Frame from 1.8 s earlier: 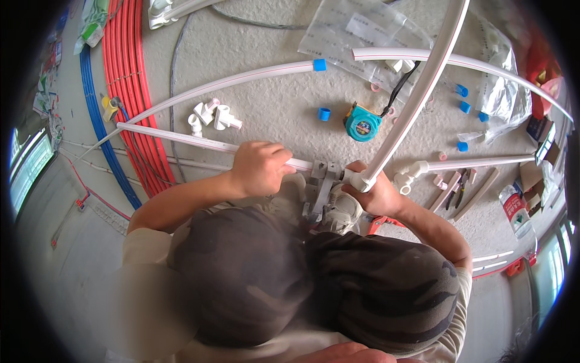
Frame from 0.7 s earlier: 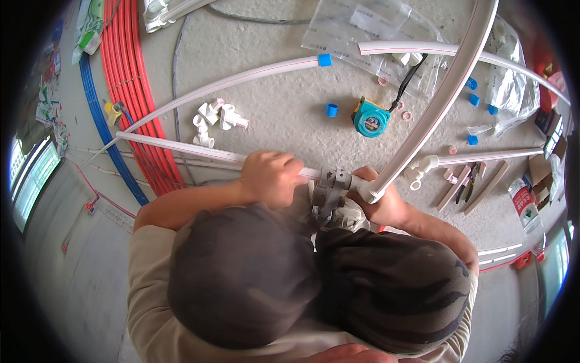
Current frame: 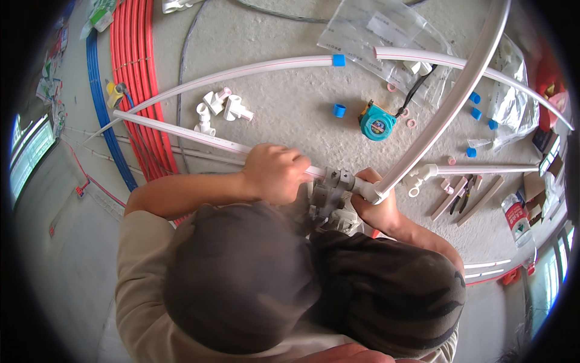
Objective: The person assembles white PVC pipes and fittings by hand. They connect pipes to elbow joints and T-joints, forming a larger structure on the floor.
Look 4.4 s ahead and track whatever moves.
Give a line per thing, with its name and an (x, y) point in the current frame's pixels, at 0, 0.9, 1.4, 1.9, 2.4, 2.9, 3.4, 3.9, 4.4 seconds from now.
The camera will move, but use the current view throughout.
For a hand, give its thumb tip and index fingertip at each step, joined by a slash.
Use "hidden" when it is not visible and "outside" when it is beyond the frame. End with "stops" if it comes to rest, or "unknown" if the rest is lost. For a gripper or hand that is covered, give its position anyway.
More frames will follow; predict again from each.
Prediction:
straight white pipe with red stripe: (217, 142) (213, 145) (215, 143) (216, 139) (216, 139) (215, 139) (186, 144) (228, 156) (220, 180)
white pipe with elbow and tee fittings: (456, 100) (462, 85) (442, 87) (432, 85) (437, 73) (433, 76) (432, 83) (523, 152) (545, 197)
left hand: (304, 176)/(297, 171) (307, 179)/(299, 172) (309, 176)/(299, 169) (312, 171)/(300, 165) (310, 174)/(300, 164) (307, 172)/(292, 162) (267, 155)/(247, 151) (329, 198)/(312, 189) (330, 221)/(310, 214)
right hand: (356, 194)/(355, 183) (355, 193)/(354, 182) (353, 190)/(351, 182) (352, 186)/(352, 177) (352, 188)/(355, 176) (357, 192)/(359, 175) (359, 192)/(361, 180) (384, 218)/(390, 206) (371, 238)/(380, 224)

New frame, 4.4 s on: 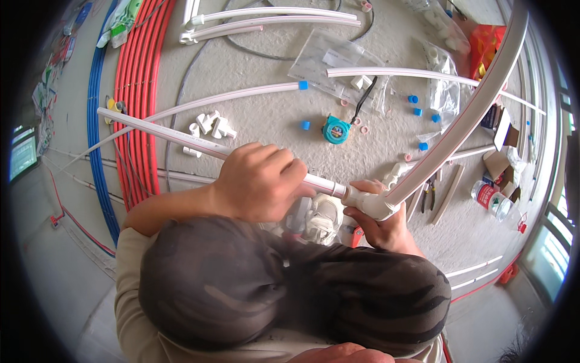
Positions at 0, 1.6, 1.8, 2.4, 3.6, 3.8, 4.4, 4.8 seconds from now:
straight white pipe with red stripe: (216, 151) (215, 153) (211, 154) (194, 121) (56, 272) (57, 292) (61, 297) (53, 281)
white pipe with elbow and tee fittings: (476, 111) (496, 126) (496, 121) (514, 113) (520, 259) (520, 261) (519, 255) (521, 238)
left hand: (306, 190)/(288, 179) (313, 205)/(298, 192) (314, 206)/(298, 192) (312, 185)/(299, 170) (116, 362)/(195, 288) outside/(202, 298) outside/(212, 298) (136, 357)/(229, 290)
right hand: (346, 210)/(350, 189) (343, 215)/(348, 197) (342, 215)/(347, 198) (347, 191)/(351, 179) (308, 234)/(352, 206) (311, 232)/(354, 206) (312, 230)/(352, 205) (315, 223)/(349, 198)

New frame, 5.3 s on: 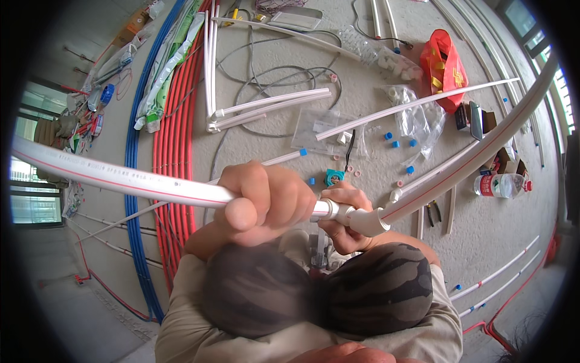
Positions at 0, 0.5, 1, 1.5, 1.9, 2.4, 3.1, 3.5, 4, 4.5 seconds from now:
straight white pipe with red stripe: (174, 191) (175, 204) (132, 133) (136, 129) (166, 134) (160, 109) (206, 100) (419, 73) (407, 40) (289, 55)
white pipe with elbow and tee fittings: (485, 151) (481, 138) (217, 62) (178, 61) (309, 43) (248, 97) (328, 196) (194, 144) (186, 157) (194, 234)
left hand: (233, 215)/(256, 220) (230, 230)/(255, 224) (130, 133)/(154, 158) (135, 131)/(151, 152) (184, 112)/(215, 141) (168, 86)/(207, 119) (294, 143)/(292, 153) (351, 197)/(311, 154) (340, 203)/(309, 144) (322, 195)/(318, 164)
right hand: (316, 222)/(327, 194) (309, 230)/(331, 179) (323, 224)/(331, 182) (280, 247)/(274, 240) (335, 202)/(321, 192) (377, 186)/(377, 150) (315, 198)/(306, 183) (349, 197)/(341, 176) (382, 182)/(343, 109) (349, 157)/(305, 97)

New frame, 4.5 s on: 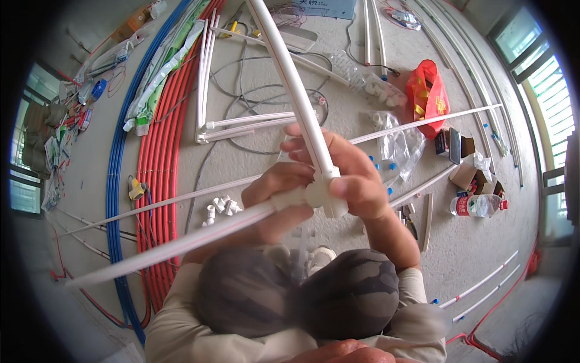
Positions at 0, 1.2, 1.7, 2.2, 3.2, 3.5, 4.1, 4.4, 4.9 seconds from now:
straight white pipe with red stripe: (292, 82) (383, 147) (386, 154) (394, 163) (396, 161) (391, 158) (379, 158) (381, 157) (385, 155)
white pipe with elbow and tee fittings: (190, 241) (225, 256) (224, 253) (236, 261) (226, 248) (222, 257) (228, 269) (221, 272) (209, 269)
left hand: (309, 210)/(308, 182) (335, 255)/(340, 233) (339, 259)/(348, 234) (344, 270)/(351, 246) (332, 267)/(352, 233) (333, 261)/(355, 242) (334, 265)/(353, 244) (328, 263)/(355, 243) (328, 259)/(350, 236)
right hand: (340, 177)/(300, 121) (398, 103)/(365, 98) (399, 106)/(370, 101) (406, 121)/(380, 115) (411, 117)/(384, 108) (404, 116)/(377, 107) (389, 113)/(364, 111) (391, 113)/(363, 109) (395, 112)/(364, 103)

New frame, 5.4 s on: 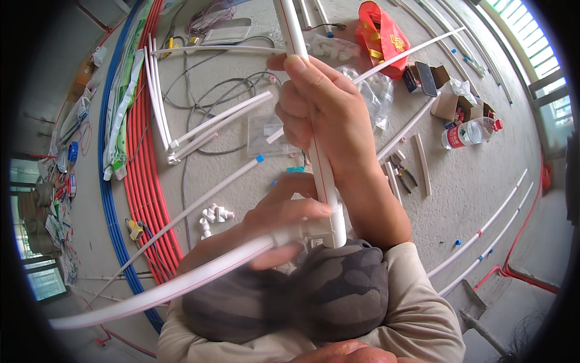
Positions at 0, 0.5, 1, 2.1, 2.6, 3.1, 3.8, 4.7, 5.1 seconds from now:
straight white pipe with red stripe: (310, 109) (320, 101) (296, 83) (320, 88) (332, 92) (344, 96) (336, 107) stops
white pipe with elbow and tee fittings: (186, 283) (182, 264) (199, 256) (201, 241) (191, 232) (201, 234) (202, 238) stops
left hand: (309, 247)/(327, 214) (317, 251)/(324, 207) (306, 233)/(325, 198) (311, 244)/(326, 202) (326, 252)/(337, 196) (321, 247)/(341, 200) (323, 251)/(339, 205) (323, 256)/(331, 213) (322, 255)/(331, 213)
right hand: (294, 57)/(270, 66) (313, 58)/(283, 62) (357, 101)/(287, 102) (359, 208)/(344, 183) (356, 212)/(355, 193) (354, 54)/(308, 54) (336, 67)/(305, 70) (332, 72)/(303, 75) (331, 71)/(304, 76)

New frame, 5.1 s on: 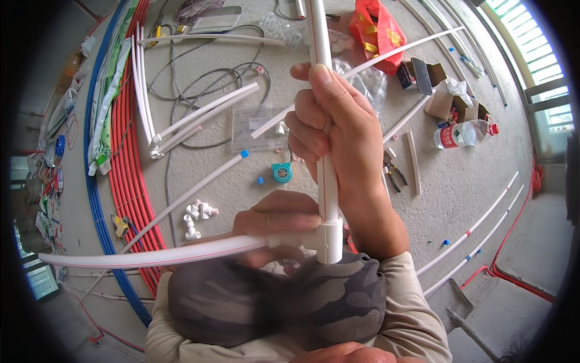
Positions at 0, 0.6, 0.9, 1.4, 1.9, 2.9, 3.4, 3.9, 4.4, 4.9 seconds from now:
straight white pipe with red stripe: (324, 113) (327, 113) (367, 80) (318, 64) (354, 68) (350, 125) (277, 77) (134, 79) (223, 80) (233, 100)
white pipe with elbow and tee fittings: (177, 255) (178, 249) (170, 200) (245, 97) (193, 118) (148, 167) (100, 170) (105, 95) (135, 90) (142, 84)
left hand: (308, 264)/(317, 224) (311, 259)/(321, 213) (301, 229)/(306, 157) (304, 182)/(302, 161) (292, 212)/(273, 187) (245, 204)/(239, 201) (196, 175)/(190, 166) (128, 120)/(120, 124) (151, 131)/(144, 129) (149, 139)/(148, 130)
right hand: (324, 69)/(293, 72) (326, 67)/(294, 70) (386, 27)/(327, 6) outside (356, 26)/outside (374, 56)/(386, 77) (329, 47)/(316, 39) (301, 135)/(297, 133) (317, 157)/(315, 156) (320, 163)/(319, 161)

